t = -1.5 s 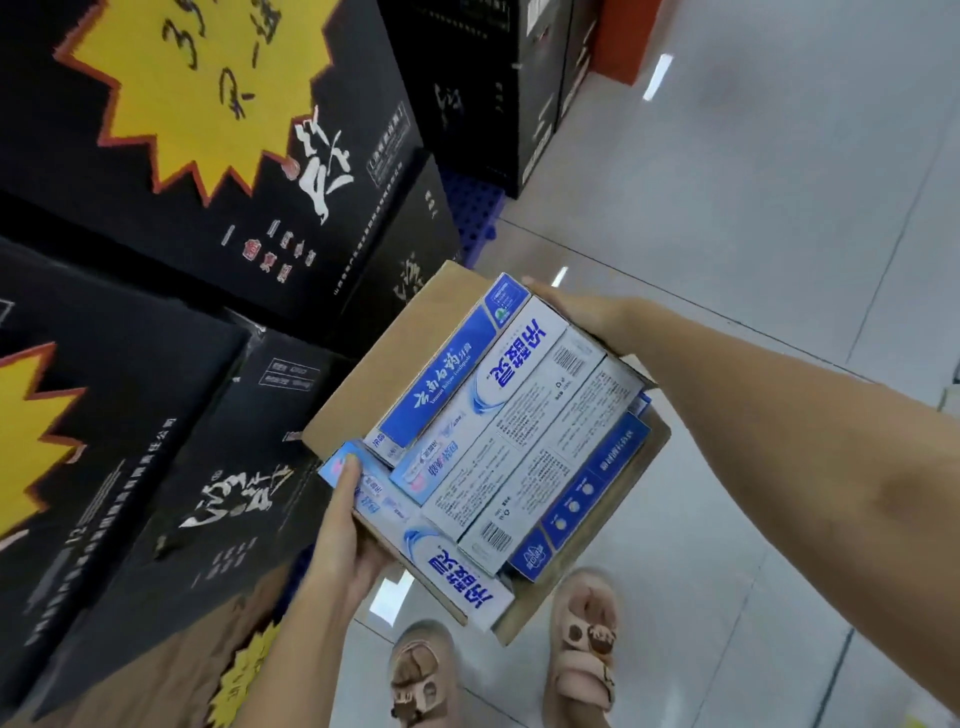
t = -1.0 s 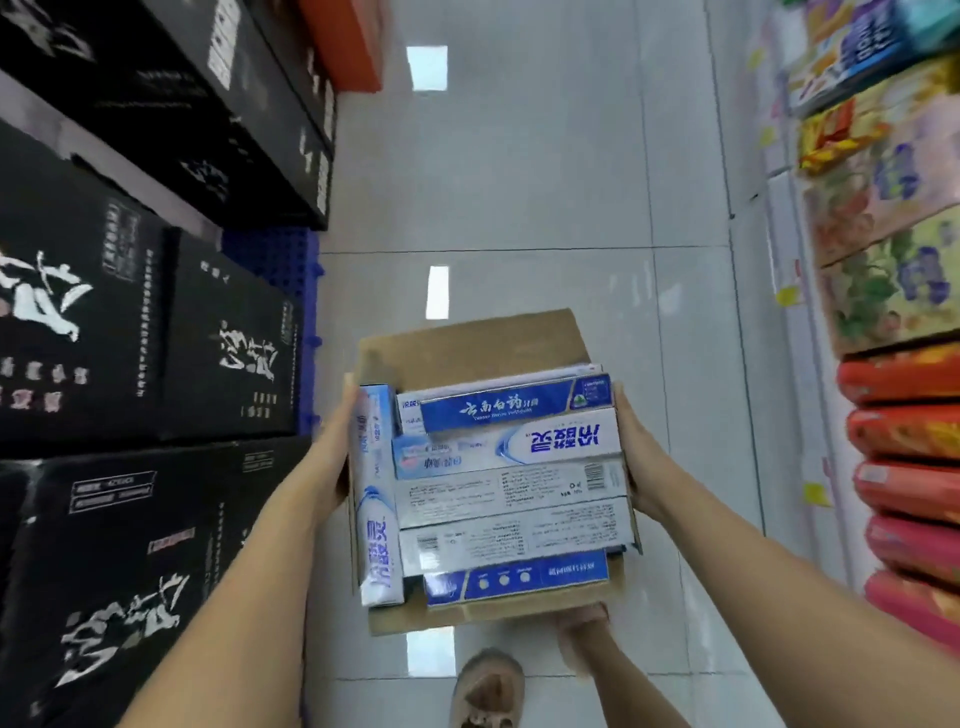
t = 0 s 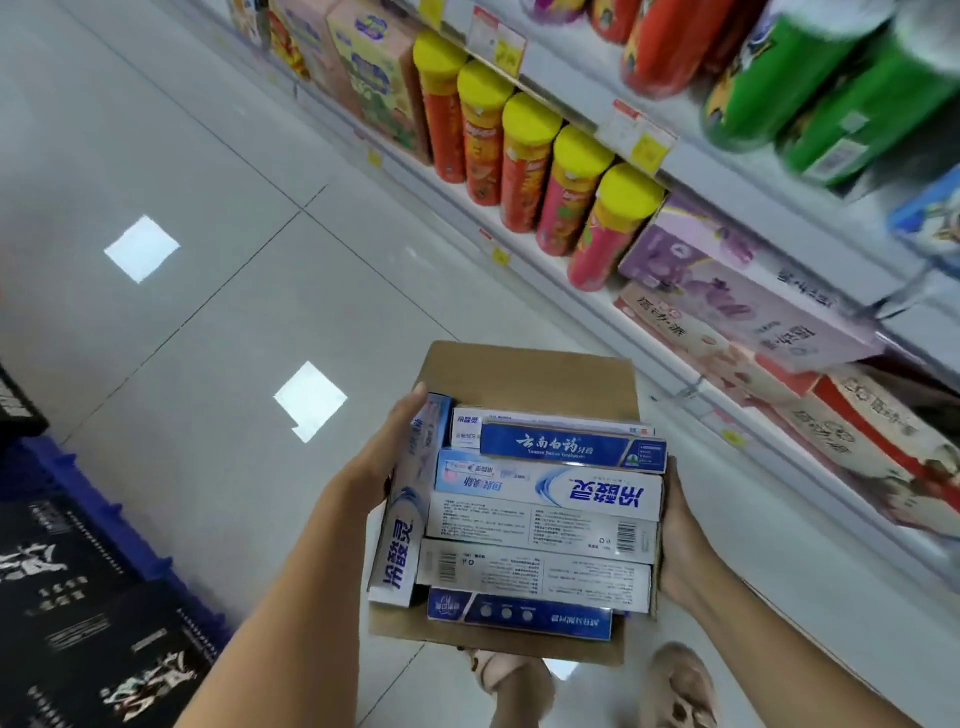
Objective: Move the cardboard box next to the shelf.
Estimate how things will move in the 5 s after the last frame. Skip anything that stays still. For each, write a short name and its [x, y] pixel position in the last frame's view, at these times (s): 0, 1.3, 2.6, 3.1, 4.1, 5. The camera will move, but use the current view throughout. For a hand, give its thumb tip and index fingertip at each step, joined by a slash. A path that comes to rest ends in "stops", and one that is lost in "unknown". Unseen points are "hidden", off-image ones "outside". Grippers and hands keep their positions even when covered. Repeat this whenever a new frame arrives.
open cardboard box: [518, 503] [884, 718] outside outside outside outside
dark blue Yunnan Baiyao toothpaste box: [562, 446] [881, 655] outside outside outside outside
white and blue Lengsuanling toothpaste box: [552, 420] [847, 606] outside outside hidden hidden
white and blue Lengsuanling toothpaste box: [549, 485] outside outside outside outside outside
left hand: [434, 386]/[460, 431] outside/[872, 639] outside outside outside outside
right hand: [667, 453]/[598, 480] outside outside outside outside unknown

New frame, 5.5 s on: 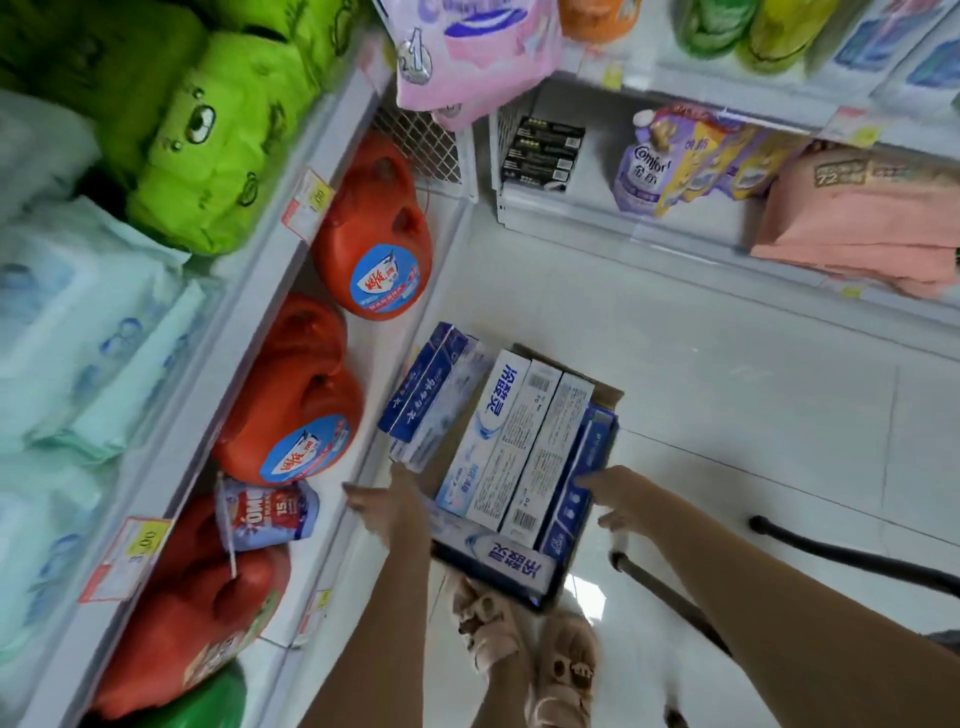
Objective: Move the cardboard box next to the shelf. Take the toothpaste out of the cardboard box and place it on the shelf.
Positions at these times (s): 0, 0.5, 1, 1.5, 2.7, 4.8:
open cardboard box: [518, 473] [514, 483] [519, 463] [528, 461] [486, 429] [486, 429]
dark blue Yunnan Baiyao toothpaste box: [422, 383] [447, 393] [471, 402] [471, 402] [482, 404] hidden
white and blue Lengsuanling toothpaste box: [483, 432] [496, 452] [502, 448] [516, 487] hidden outside
left hand: [405, 466]/[377, 472] [469, 398]/[454, 415] [453, 389]/[437, 390] [489, 403]/[482, 426] [448, 413]/[427, 404] unknown
right hand: [571, 485]/[582, 489] [567, 380]/[605, 420] [545, 323]/[573, 336] [489, 345]/[489, 343] [485, 406]/[484, 395] unknown

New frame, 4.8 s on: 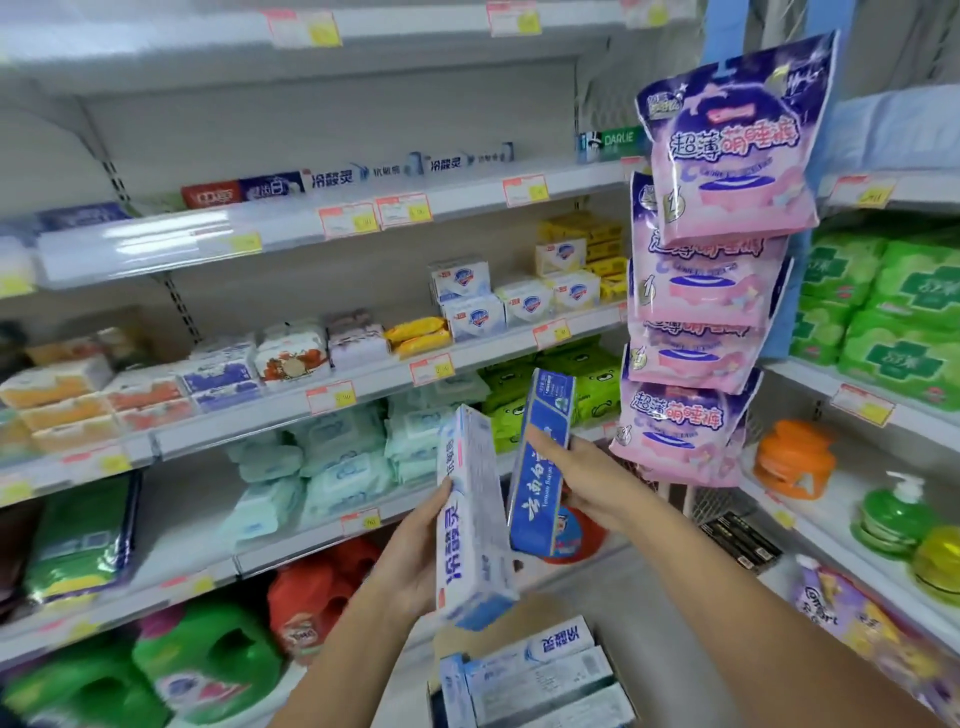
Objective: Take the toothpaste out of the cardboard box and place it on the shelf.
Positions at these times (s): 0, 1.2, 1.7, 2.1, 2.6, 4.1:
dark blue Yunnan Baiyao toothpaste box: [542, 462] [506, 199] [535, 120] [491, 118] [462, 150] [372, 148]
white and blue Lengsuanling toothpaste box: [471, 518] [460, 227] [446, 102] [405, 170] [373, 176] [334, 73]
left hand: [489, 481]/[509, 496] [476, 232]/[474, 220] [431, 107]/[431, 109] [392, 161]/[400, 140] [361, 181]/[367, 151] [346, 155]/[337, 180]
right hand: [520, 433]/[514, 449] [485, 180]/[478, 213] [521, 112]/[522, 125] [489, 108]/[490, 119] [462, 139]/[471, 150] [417, 129]/[427, 140]

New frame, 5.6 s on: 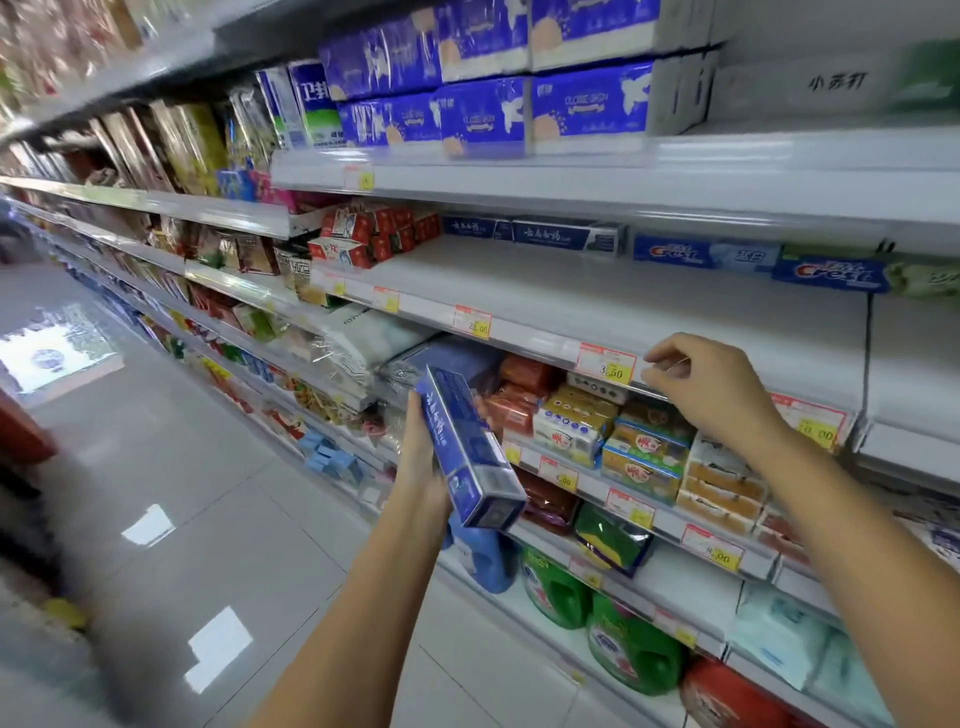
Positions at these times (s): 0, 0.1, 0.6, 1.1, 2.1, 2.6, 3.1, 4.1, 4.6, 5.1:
dark blue Yunnan Baiyao toothpaste box: [468, 446] [475, 410] [469, 300] [460, 256] [459, 231] [463, 231] [457, 229] hidden hidden hidden
left hand: [420, 385]/[470, 399] [424, 362]/[465, 374] [448, 305]/[455, 297] [397, 279]/[408, 275] [390, 262]/[396, 275] [389, 263]/[399, 272] [389, 261]/[401, 270] [662, 637]/[609, 610] outside outside
right hand: [643, 366]/[642, 354] [580, 368]/[581, 365] [495, 306]/[510, 302] [477, 264]/[490, 259] [460, 242]/[460, 231] [466, 248]/[462, 230] [450, 244]/[457, 222] outside outside outside

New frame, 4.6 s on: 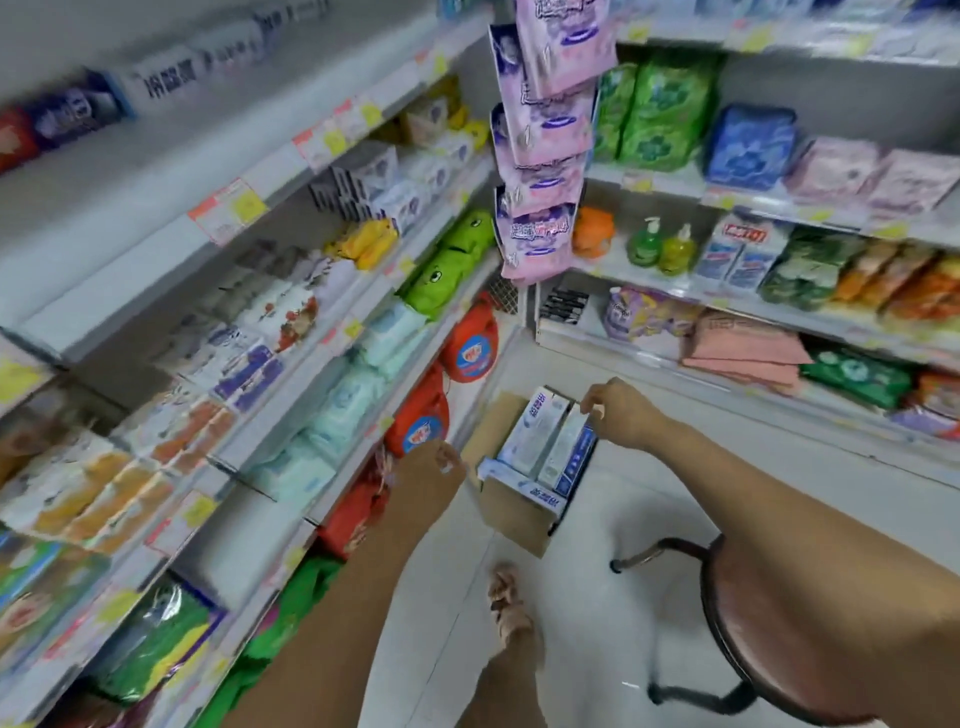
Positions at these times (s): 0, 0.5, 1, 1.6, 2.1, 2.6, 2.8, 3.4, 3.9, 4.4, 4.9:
white and blue Lengsuanling toothpaste box: [531, 429] [531, 429] [535, 437] [501, 427] [471, 409] [468, 368] [476, 330] [465, 263] [328, 130] [195, 91] [203, 112]
white and green toothpaste box: hidden hidden hidden [524, 422] [541, 403] [565, 327] [551, 284] [527, 188] [516, 76] [415, 42] [387, 56]
left hand: [458, 468]/[455, 469] [492, 396]/[481, 411] [526, 431]/[505, 424] [502, 422]/[494, 424] [476, 399]/[468, 395] [454, 321]/[472, 333] [472, 283]/[491, 285] [460, 209]/[456, 211] [342, 74]/[338, 71] [243, 70]/[233, 53] [176, 70]/[92, 78]
right hand: [596, 424]/[585, 416] [587, 393]/[595, 384] [565, 416]/[560, 397] [546, 424]/[525, 416] [547, 405]/[524, 397] [556, 315]/[548, 335] [547, 269]/[533, 292] [510, 178]/[496, 180] [500, 55]/[490, 65] outside/[403, 25] [358, 1]/[386, 24]

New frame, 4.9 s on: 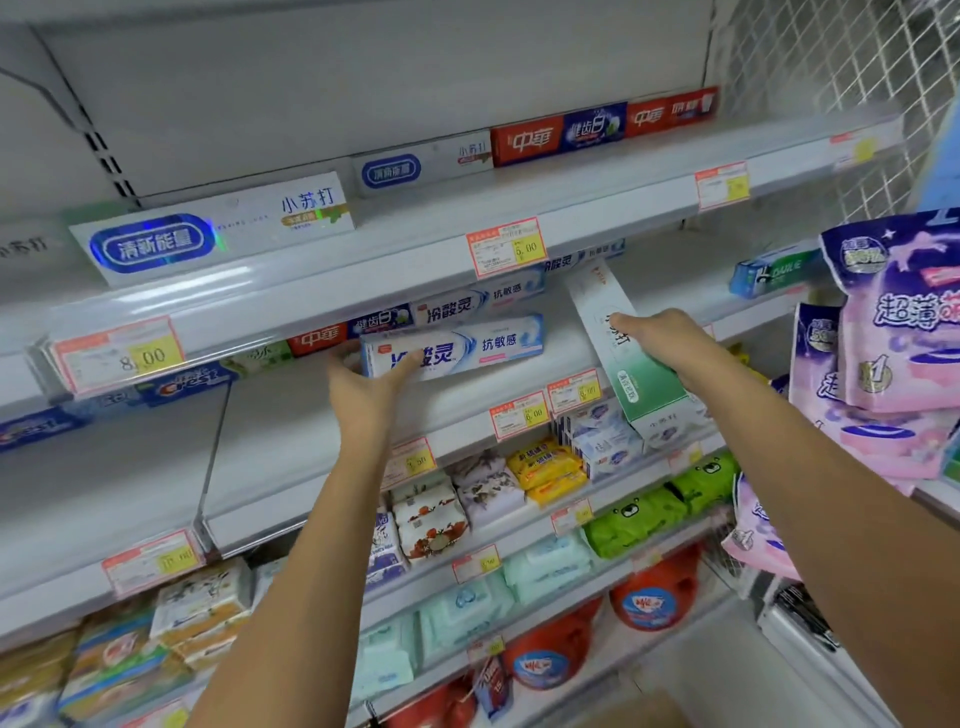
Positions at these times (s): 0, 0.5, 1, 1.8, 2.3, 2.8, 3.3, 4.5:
white and blue Lengsuanling toothpaste box: [453, 347] [481, 315] stops
white and green toothpaste box: [627, 353] [629, 341] [632, 341] [626, 359] [453, 440] outside outside [16, 259]
left hand: [419, 352]/[366, 344] [450, 341]/[422, 324] [457, 329]/[424, 321] [491, 312]/[468, 320] [238, 363]/[280, 372] outside outside outside
right hand: [610, 311]/[643, 318] [613, 308]/[633, 324] [613, 308]/[632, 328] [586, 334]/[605, 351] [406, 449]/[360, 402] outside outside [38, 242]/[28, 228]

